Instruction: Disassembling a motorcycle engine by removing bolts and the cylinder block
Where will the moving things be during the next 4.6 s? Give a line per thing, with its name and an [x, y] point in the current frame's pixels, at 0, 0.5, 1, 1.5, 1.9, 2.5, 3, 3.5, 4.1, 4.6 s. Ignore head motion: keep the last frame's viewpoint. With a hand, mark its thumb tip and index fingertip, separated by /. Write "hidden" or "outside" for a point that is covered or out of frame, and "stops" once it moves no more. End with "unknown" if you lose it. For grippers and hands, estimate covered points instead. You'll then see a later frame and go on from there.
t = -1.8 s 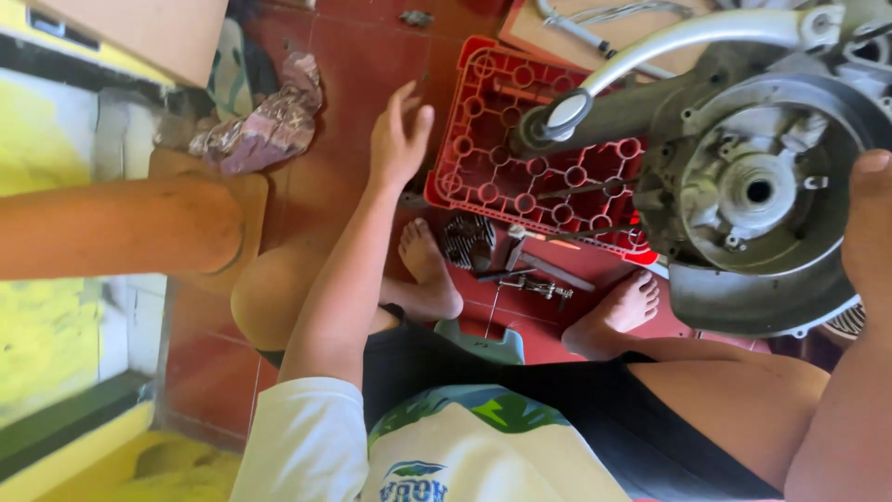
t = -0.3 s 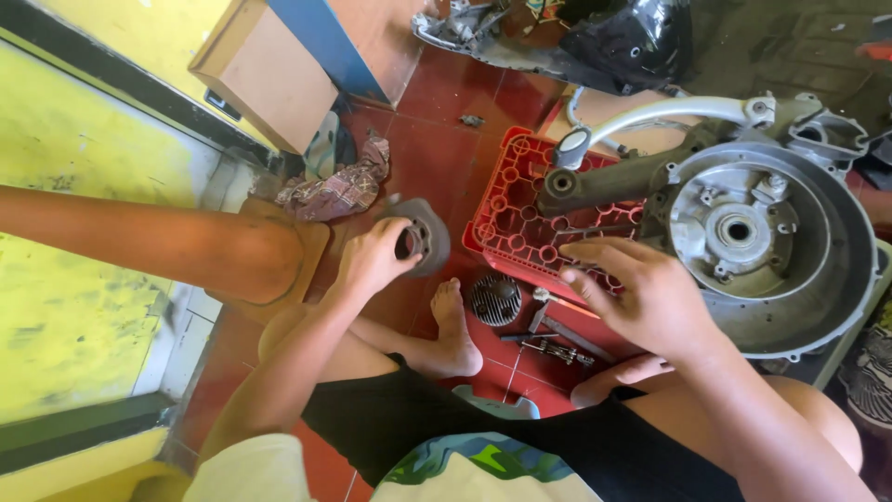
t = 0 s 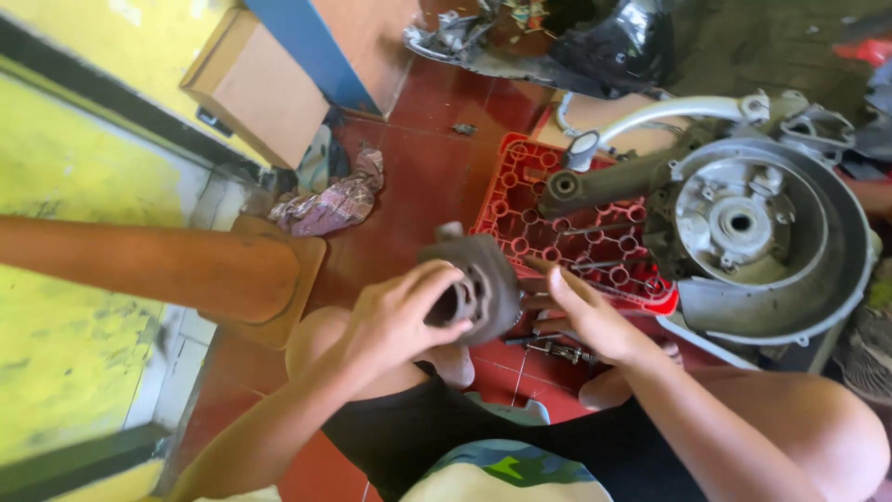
finned engine cylinder block: [471, 289] [548, 324] [520, 336] [510, 311] [493, 295] [508, 260] [507, 238] [524, 245] [534, 237] [517, 256]
left hand: [467, 323]/[461, 280] [556, 386]/[576, 294] [497, 289]/[506, 308] [456, 290]/[469, 270] [434, 287]/[451, 267] [489, 276]/[475, 219] [451, 206]/[478, 211] [475, 209]/[481, 222] [481, 193]/[509, 193] [463, 229]/[488, 226]
right hand: [543, 273]/[519, 259] [593, 307]/[563, 288] [571, 287]/[524, 295] [595, 244]/[535, 259] [524, 341]/[537, 252] [507, 306]/[521, 268] [513, 290]/[548, 255] [524, 302]/[559, 263] [546, 272]/[566, 255] [537, 296]/[544, 274]

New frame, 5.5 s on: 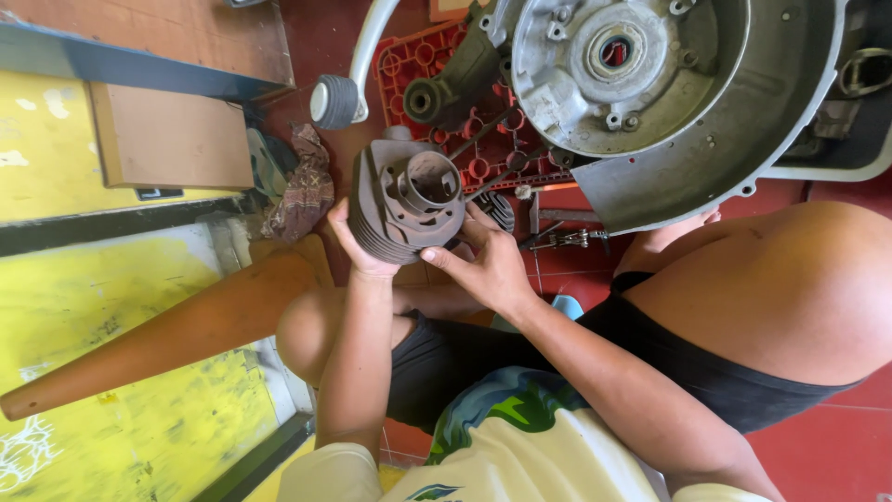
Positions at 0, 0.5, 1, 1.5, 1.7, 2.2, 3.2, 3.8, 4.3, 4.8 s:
left hand: [343, 197]/[376, 171] [349, 192]/[379, 168] [354, 197]/[379, 170] [365, 203]/[381, 169] [360, 202]/[364, 158] [367, 203]/[357, 147] [357, 199]/[392, 163] [357, 206]/[376, 172] [360, 214]/[371, 172] [363, 207]/[363, 157]
right hand: [417, 254]/[437, 225] [427, 251]/[447, 214] [420, 256]/[448, 211] [436, 234]/[448, 205] [443, 226]/[446, 202] [438, 224]/[454, 196] [506, 136]/[488, 129] [504, 128]/[475, 142] [503, 138]/[479, 141] [484, 137]/[478, 141]

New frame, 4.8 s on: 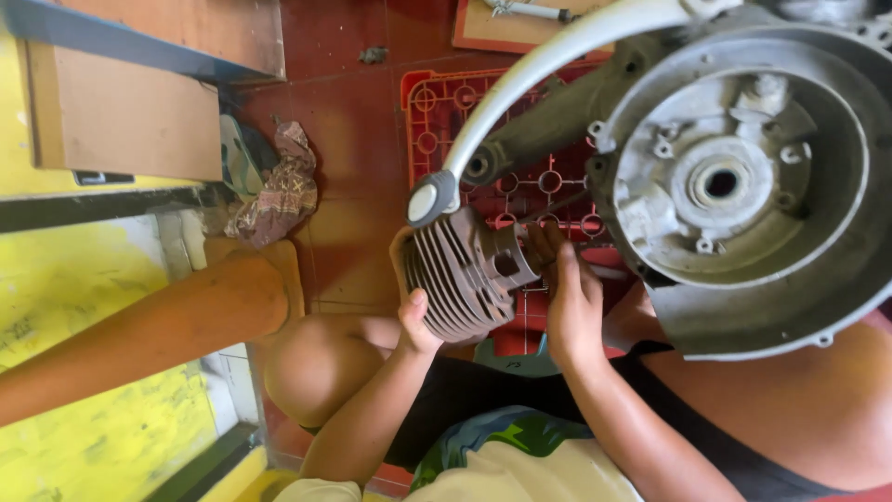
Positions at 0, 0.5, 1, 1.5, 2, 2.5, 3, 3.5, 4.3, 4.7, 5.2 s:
finned engine cylinder block: [463, 275] [456, 275] [452, 272] [451, 263] [458, 255] [468, 273] [456, 261] [486, 272] [488, 267] [527, 256] [520, 251]
left hand: [415, 286]/[413, 223] [417, 294]/[422, 220] [406, 272]/[413, 211] [400, 264]/[407, 206] [411, 262]/[419, 205] [424, 289]/[427, 224] [397, 265]/[412, 217] [450, 277]/[442, 228] [452, 274]/[451, 224] [492, 273]/[476, 190] [516, 303]/[473, 198]
right hand: [564, 237]/[542, 227] [540, 242]/[536, 245] [544, 251]/[539, 242] [541, 248]/[547, 238] [575, 230]/[533, 218] [589, 217]/[533, 203] [574, 223]/[540, 211] [600, 235]/[578, 201] outside/[883, 131] outside outside

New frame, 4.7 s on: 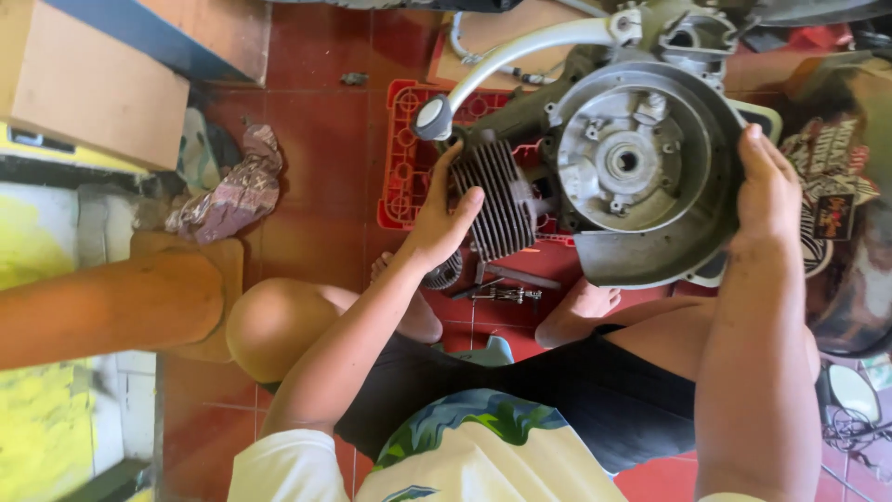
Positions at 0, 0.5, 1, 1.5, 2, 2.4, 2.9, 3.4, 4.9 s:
finned engine cylinder block: [496, 198] [493, 193] [507, 188] [502, 171] [498, 157] stops
grey engine crankcase with kick-start lever: [630, 159] [632, 157] [622, 155] [607, 149] [602, 142] [569, 111] stops
red plastic crate: [481, 156] [481, 156] [481, 156] [481, 156] [479, 146] [475, 139] [463, 137] stops
metal hammer: [507, 273] [507, 273] [507, 273] [507, 273] [507, 273] [507, 273] [507, 273] [491, 267] [421, 208]
left hand: [475, 191]/[459, 143] [491, 220]/[458, 147] [488, 241]/[456, 141] [486, 231]/[453, 116] [407, 156]/[365, 128] [413, 172]/[365, 138] [444, 181]/[441, 145] [471, 200]/[455, 139] [437, 169]/[446, 163]
right hand: [750, 125]/[740, 122] [747, 126]/[751, 124] [743, 126]/[731, 122] [729, 134]/[717, 128] [723, 116]/[701, 118] [774, 75]/[727, 75] [503, 285]/[509, 287] [502, 281]/[519, 269] [508, 232]/[443, 182]

